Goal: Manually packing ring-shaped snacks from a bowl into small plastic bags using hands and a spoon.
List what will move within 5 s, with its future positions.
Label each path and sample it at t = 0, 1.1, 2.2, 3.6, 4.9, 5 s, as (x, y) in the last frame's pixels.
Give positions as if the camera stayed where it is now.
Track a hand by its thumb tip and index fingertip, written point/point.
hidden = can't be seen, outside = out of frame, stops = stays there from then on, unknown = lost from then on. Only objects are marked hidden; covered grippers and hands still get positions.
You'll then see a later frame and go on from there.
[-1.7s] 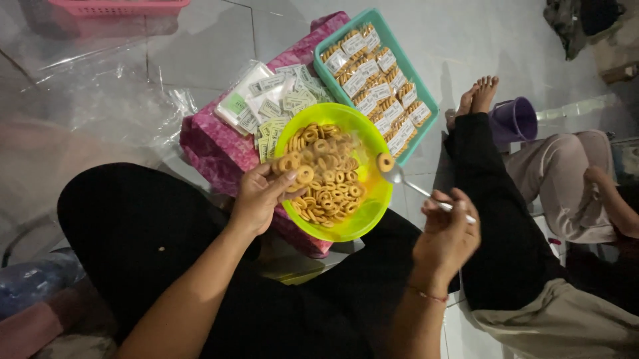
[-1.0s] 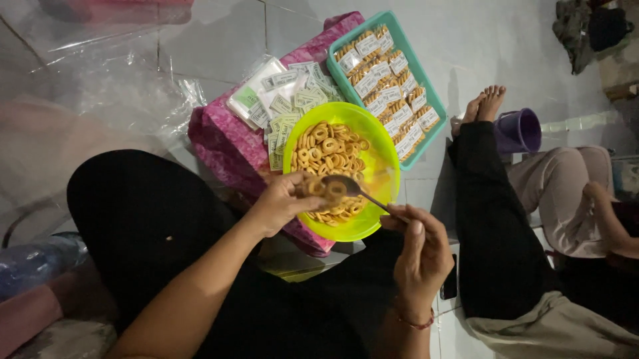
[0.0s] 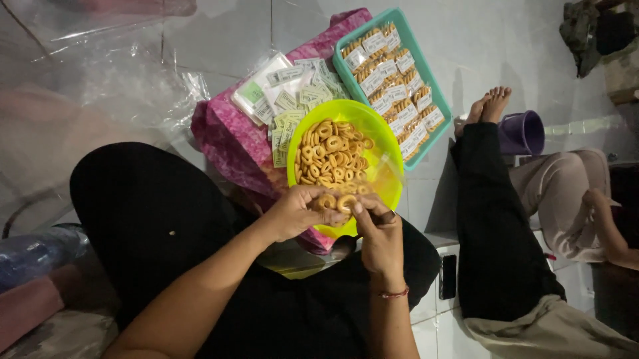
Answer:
metal spoon: (374, 225) (372, 227) (349, 250) hidden (384, 178) (379, 177)
small clear plastic bag of ring snacks: (339, 201) (342, 211) (340, 200) (331, 194) (311, 166) (311, 167)
left hand: (337, 219)/(342, 203) (336, 225)/(344, 217) (337, 210)/(339, 202) (332, 209)/(327, 202) (306, 173)/(299, 171) (307, 173)/(301, 171)
right hand: (355, 206)/(352, 208) (353, 203)/(351, 212) (347, 205)/(347, 198) (341, 205)/(341, 200) (414, 196)/(407, 182) (408, 194)/(400, 181)

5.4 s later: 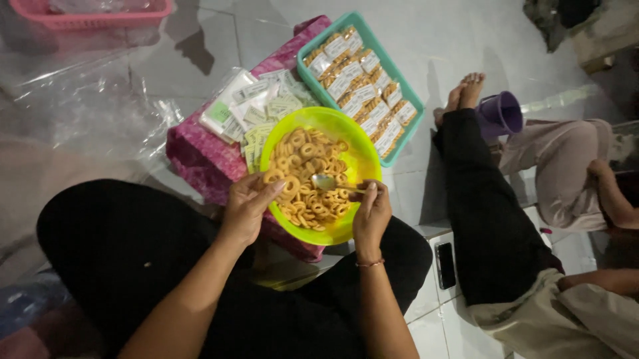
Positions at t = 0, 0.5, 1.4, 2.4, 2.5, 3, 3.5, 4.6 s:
metal spoon: (341, 185) (337, 182) (372, 184) (345, 175) (329, 181) (314, 184) (308, 179) (373, 177)
small clear plastic bag of ring snacks: (287, 177) (290, 176) (293, 176) (267, 170) (267, 167) (268, 169) (265, 169) (277, 169)
left hand: (284, 184)/(280, 181) (285, 185)/(281, 183) (285, 185)/(281, 179) (260, 167)/(260, 172) (257, 164)/(257, 170) (256, 165)/(257, 169) (256, 166)/(257, 172) (269, 168)/(268, 181)
right hand: (375, 185)/(363, 183) (363, 187)/(351, 185) (404, 194)/(391, 190) (363, 196)/(357, 186) (353, 197)/(346, 187) (340, 185)/(330, 188) (336, 186)/(327, 185) (408, 191)/(396, 188)

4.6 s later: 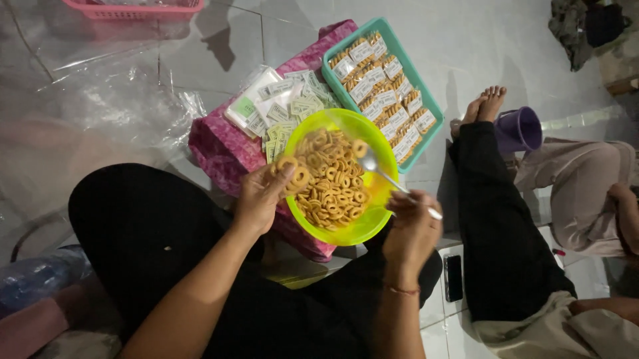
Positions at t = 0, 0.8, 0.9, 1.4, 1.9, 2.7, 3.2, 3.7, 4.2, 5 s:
metal spoon: (391, 182) (399, 192) (390, 195) (378, 194) (383, 198) (428, 178) (350, 181) (347, 190) (351, 179) (339, 190)
small clear plastic bag of ring snacks: (300, 168) (314, 187) (313, 188) (311, 186) (312, 183) (308, 175) (296, 168) (293, 169) (298, 168) (284, 174)
ring-shaped snack: (358, 149) (359, 168) (349, 173) hidden hidden hidden hidden hidden hidden hidden
left hand: (292, 166)/(290, 178) (313, 188)/(307, 197) (313, 189)/(309, 195) (309, 192)/(315, 178) (308, 189)/(313, 177) (299, 180)/(302, 171) (285, 164)/(287, 166) (279, 162)/(279, 168) (286, 163)/(286, 162) (274, 170)/(270, 167)
right hand: (426, 196)/(415, 193) (446, 208)/(426, 201) (437, 209)/(416, 200) (410, 221)/(410, 214) (424, 224)/(415, 217) (454, 212)/(441, 198) (367, 197)/(361, 188) (373, 195)/(361, 190) (374, 198)/(368, 187) (361, 199)/(349, 197)

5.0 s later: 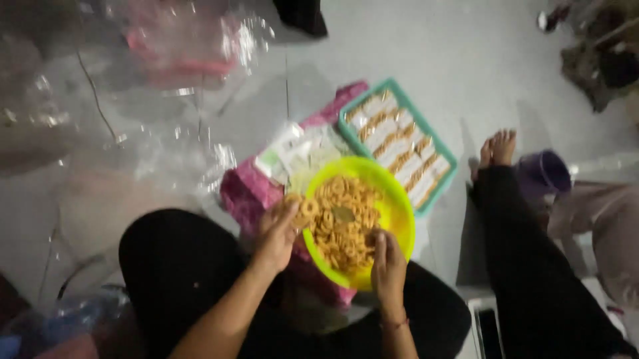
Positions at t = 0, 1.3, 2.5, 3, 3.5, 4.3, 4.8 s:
metal spoon: (359, 224) (385, 199) (367, 222) (450, 227) (403, 233) (377, 284) (375, 250)
small clear plastic bag of ring snacks: (306, 207) (323, 180) (319, 206) (336, 201) (337, 214) (349, 235) (350, 219)
ring-shaped snack: hidden (357, 178) (338, 201) (406, 190) (358, 213) hidden hidden
left hand: (296, 204)/(293, 200) (308, 180)/(305, 175) (307, 202)/(305, 199) (327, 207)/(326, 196) (332, 229)/(333, 212) (347, 254)/(342, 235) (352, 243)/(350, 224)
right hand: (382, 235)/(371, 232) (419, 214)/(406, 208) (395, 230)/(384, 227) (504, 247)/(483, 245) (448, 252)/(437, 248) (359, 248)/(371, 221) (363, 224)/(363, 227)

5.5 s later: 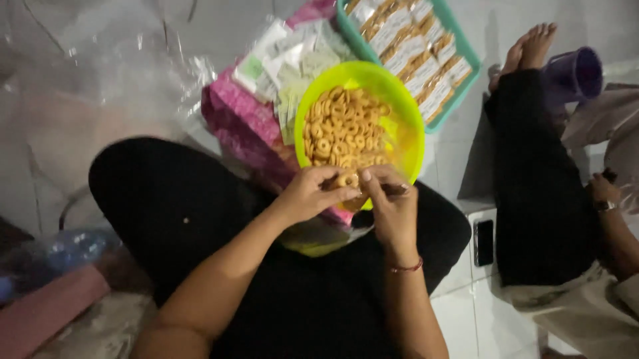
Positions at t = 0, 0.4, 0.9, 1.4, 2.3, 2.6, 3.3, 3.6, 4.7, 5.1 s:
metal spoon: (373, 209) (370, 222) (367, 218) (362, 218) (374, 161) (383, 155) (358, 155) (351, 162) (396, 154) (339, 136)
small clear plastic bag of ring snacks: (347, 182) (342, 193) (343, 172) (349, 169) (320, 140) (319, 136) (317, 129) (323, 133) (307, 140) (312, 135)
left hand: (354, 197)/(346, 190) (345, 193)/(334, 202) (340, 176)/(332, 180) (349, 183)/(343, 167) (308, 154)/(309, 147) (309, 150)/(307, 148) (311, 142)/(310, 137) (314, 143)/(312, 137) (300, 149)/(297, 140) (305, 144)/(301, 138)
right hand: (359, 174)/(359, 175) (351, 188)/(353, 189) (344, 187)/(348, 171) (358, 182)/(364, 166) (405, 170)/(396, 166) (400, 168)/(399, 162) (374, 162)/(371, 163) (361, 169)/(357, 170) (438, 159)/(422, 161) (350, 148)/(348, 138)

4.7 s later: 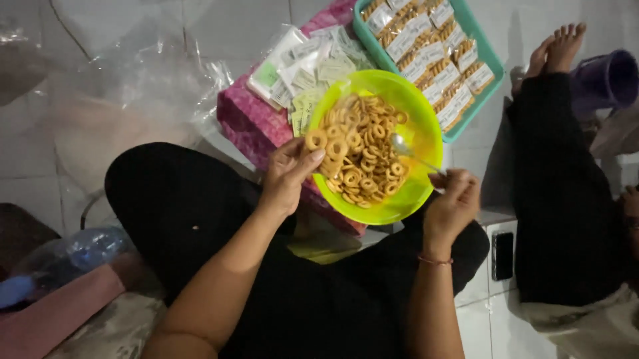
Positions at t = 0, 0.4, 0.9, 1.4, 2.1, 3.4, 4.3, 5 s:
metal spoon: (421, 162) (363, 141) (395, 209) (377, 195) (417, 184) (374, 199) (408, 199) (423, 181)
right hand: (467, 170)/(449, 171) (374, 154)/(372, 143) (421, 226)/(415, 222) (391, 207)/(391, 204) (431, 186)/(426, 188) (413, 208)/(399, 206) (455, 200)/(433, 206) (462, 200)/(445, 192)

